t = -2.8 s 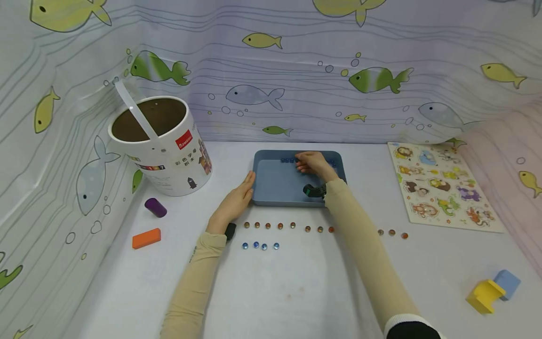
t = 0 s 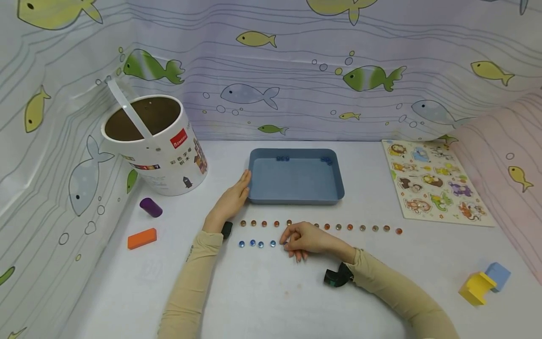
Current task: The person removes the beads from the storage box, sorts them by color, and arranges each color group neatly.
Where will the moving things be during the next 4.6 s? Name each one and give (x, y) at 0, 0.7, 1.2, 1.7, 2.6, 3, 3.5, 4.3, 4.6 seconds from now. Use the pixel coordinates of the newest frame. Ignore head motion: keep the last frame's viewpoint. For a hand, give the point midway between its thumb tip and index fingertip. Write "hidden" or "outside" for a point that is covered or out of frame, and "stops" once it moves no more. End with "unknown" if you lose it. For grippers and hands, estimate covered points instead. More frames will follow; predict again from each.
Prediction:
blue glass bead: (286, 159) (286, 159) (286, 159) (286, 159) (287, 161) (293, 162) (293, 190) (299, 243) (299, 244)
right hand: (277, 248) (288, 182) (283, 152) (282, 153) (284, 163) (288, 158) (288, 188) (293, 245) (292, 247)

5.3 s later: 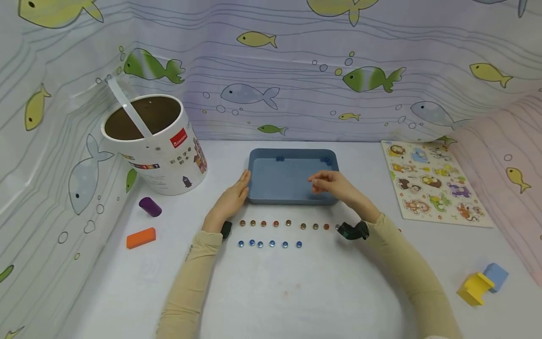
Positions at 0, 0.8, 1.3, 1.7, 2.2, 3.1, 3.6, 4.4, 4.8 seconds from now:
blue glass bead: hidden hidden (297, 160) (290, 159) (295, 164) (305, 167) (314, 189) (316, 243) (314, 246)
blue glass bead: hidden hidden (282, 159) (268, 157) stops
blue glass bead: (282, 159) (282, 159) (282, 159) (272, 159) (258, 157) stops
blue glass bead: (278, 159) (278, 159) (278, 159) (265, 159) (254, 162) stops
right hand: (307, 182) (299, 154) (303, 148) (286, 155) (289, 163) (298, 161) (308, 187) (310, 244) (308, 247)

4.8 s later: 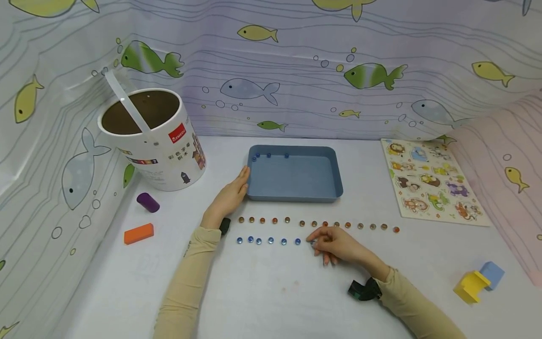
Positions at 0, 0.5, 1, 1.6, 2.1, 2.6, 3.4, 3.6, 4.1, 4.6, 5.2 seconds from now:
blue glass bead: (286, 156) (286, 156) (286, 156) (286, 156) (288, 162) (289, 161) (290, 156) (289, 163) (305, 185) (319, 221) (326, 242)
right hand: (307, 245) (310, 214) (294, 160) (283, 147) (282, 157) (284, 156) (284, 151) (282, 159) (297, 184) (311, 222) (318, 245)

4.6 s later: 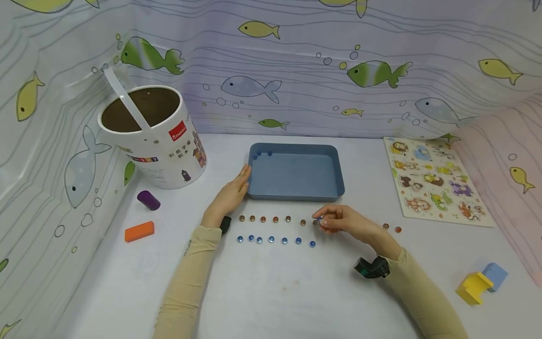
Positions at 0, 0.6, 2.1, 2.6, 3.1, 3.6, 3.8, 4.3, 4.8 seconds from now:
blue glass bead: (320, 221) (327, 242) stops
right hand: (312, 221) (319, 245) (318, 256) (321, 247) (320, 202) (283, 150) (272, 147) (264, 148) (265, 157)

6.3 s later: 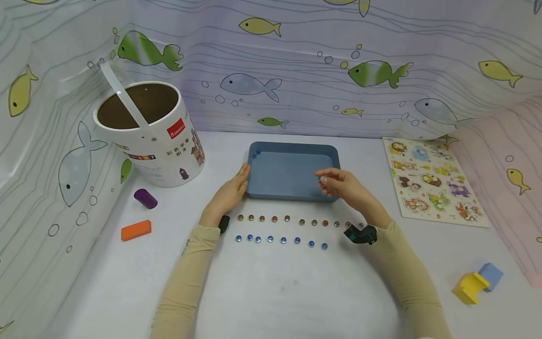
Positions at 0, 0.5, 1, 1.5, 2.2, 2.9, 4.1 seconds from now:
blue glass bead: (322, 180) (339, 216) (339, 236) (337, 243) (333, 246) stops
right hand: (314, 179) (331, 217) (332, 237) (329, 243) (329, 244) (325, 220) (285, 161)

